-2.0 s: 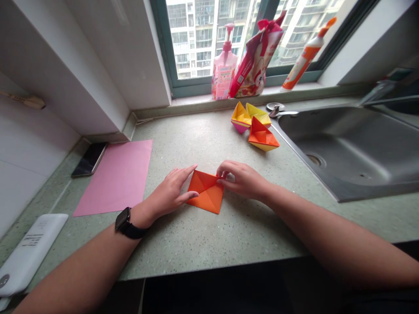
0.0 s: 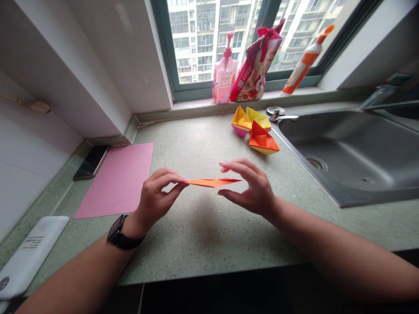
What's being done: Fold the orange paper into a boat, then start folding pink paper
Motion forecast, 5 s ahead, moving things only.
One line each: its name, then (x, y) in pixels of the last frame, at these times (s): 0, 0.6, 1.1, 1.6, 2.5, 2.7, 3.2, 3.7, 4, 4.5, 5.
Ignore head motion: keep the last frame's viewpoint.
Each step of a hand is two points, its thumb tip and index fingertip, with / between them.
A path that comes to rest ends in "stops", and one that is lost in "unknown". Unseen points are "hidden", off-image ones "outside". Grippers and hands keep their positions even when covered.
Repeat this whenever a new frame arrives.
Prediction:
orange folded paper: (211, 183) (204, 184) (202, 184) (203, 186) (202, 185) (203, 185) (204, 189) (205, 187) stops
left hand: (187, 182)/(186, 184) (192, 189)/(192, 176) (188, 182)/(192, 186) (189, 194)/(190, 199) (191, 189)/(185, 196) (191, 188)/(184, 195) (193, 192)/(185, 200) (194, 188)/(184, 194) (195, 189)/(186, 192) (209, 220)/(208, 194) (209, 223)/(209, 195)
right hand: (218, 190)/(216, 166) (220, 178)/(211, 178) (214, 178)/(207, 182) (219, 191)/(210, 191) (214, 184)/(217, 190) (214, 183)/(217, 189) (215, 187)/(222, 194) stops

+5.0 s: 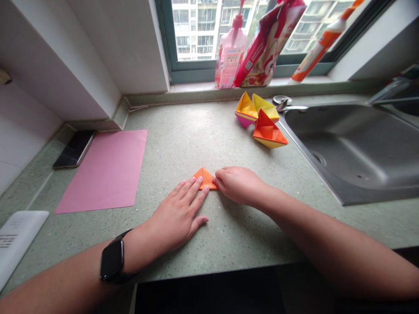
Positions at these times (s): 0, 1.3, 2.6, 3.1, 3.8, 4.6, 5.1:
left hand: (207, 218)/(208, 189) (213, 222)/(209, 189) (216, 215)/(215, 189) (211, 208)/(215, 191) (192, 200)/(203, 196) (192, 192)/(210, 193) (188, 196)/(207, 200)
right hand: (213, 179)/(220, 186) (227, 189)/(230, 189) (222, 189)/(227, 187) (220, 189)/(228, 187) (217, 188)/(228, 187) (209, 189)/(217, 192) (209, 189)/(216, 189)

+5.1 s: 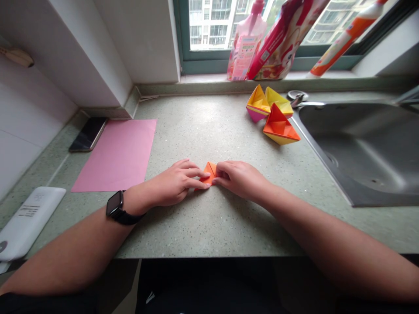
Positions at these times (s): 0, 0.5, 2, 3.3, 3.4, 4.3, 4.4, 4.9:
left hand: (194, 185)/(212, 191) (181, 186)/(199, 197) (212, 200)/(220, 184) (220, 198)/(225, 181) (219, 194)/(223, 185) (198, 192)/(191, 199) (206, 188)/(206, 183) (219, 200)/(222, 173)
right hand: (214, 180)/(221, 181) (212, 182)/(221, 180) (227, 176)/(228, 176) stops

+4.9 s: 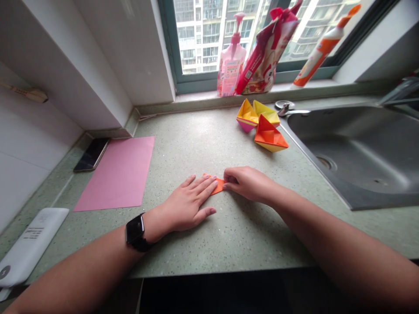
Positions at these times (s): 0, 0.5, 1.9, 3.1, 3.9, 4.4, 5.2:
orange folded paper: (212, 185) (208, 186) (217, 184) (210, 186) (217, 189) (216, 182) (217, 173)
left hand: (216, 211)/(218, 183) (210, 199)/(206, 171) (220, 214)/(222, 181) (207, 200)/(207, 175) (209, 200)/(211, 184) (210, 193)/(211, 176) (208, 187)/(214, 179)
right hand: (224, 186)/(227, 187) (224, 187)/(226, 187) (227, 183)/(231, 183) (225, 187)/(225, 185) (220, 185)/(215, 174) (220, 175)/(215, 170) (223, 173)/(223, 166)

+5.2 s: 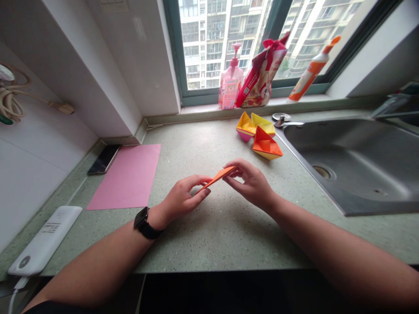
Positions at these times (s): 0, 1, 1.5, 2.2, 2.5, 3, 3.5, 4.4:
orange folded paper: (217, 177) (215, 189) (213, 189) (205, 184) (208, 186) (210, 186) (211, 180) (208, 185)
left hand: (209, 190)/(214, 183) (210, 191)/(215, 193) (206, 195)/(211, 190) (206, 187)/(208, 176) (202, 185)/(207, 174) (200, 184)/(209, 174) (200, 187)/(207, 177) (212, 195)/(213, 193)
right hand: (222, 177)/(223, 171) (221, 183)/(223, 182) (220, 185)/(221, 186) (210, 195)/(210, 167) (215, 187)/(208, 170) (219, 185)/(213, 179) (225, 180)/(216, 176) (213, 190)/(213, 193)

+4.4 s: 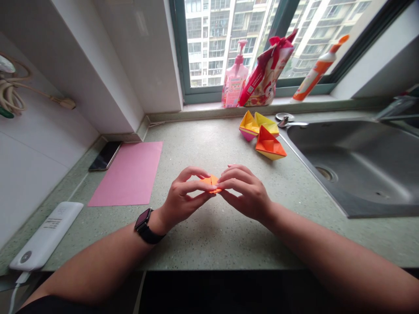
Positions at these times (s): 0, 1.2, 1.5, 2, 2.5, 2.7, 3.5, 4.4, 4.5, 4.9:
orange folded paper: (211, 184) (217, 188) (215, 185) (214, 185) (207, 176) (209, 178) (213, 187) (214, 190) stops
left hand: (216, 194)/(217, 192) (212, 194)/(212, 190) (206, 191)/(207, 193) (204, 189)/(207, 191) (201, 181)/(201, 186) (209, 189)/(207, 188) (218, 211)/(216, 185) (210, 193)/(212, 178) (210, 193)/(212, 177) (209, 196)/(213, 181)
right hand: (217, 189)/(217, 192) (219, 188)/(215, 189) (223, 183)/(219, 183) (224, 184)/(223, 185) (225, 181)/(216, 177) (220, 192)/(210, 182) (220, 205)/(212, 186) (217, 195)/(212, 178) stops

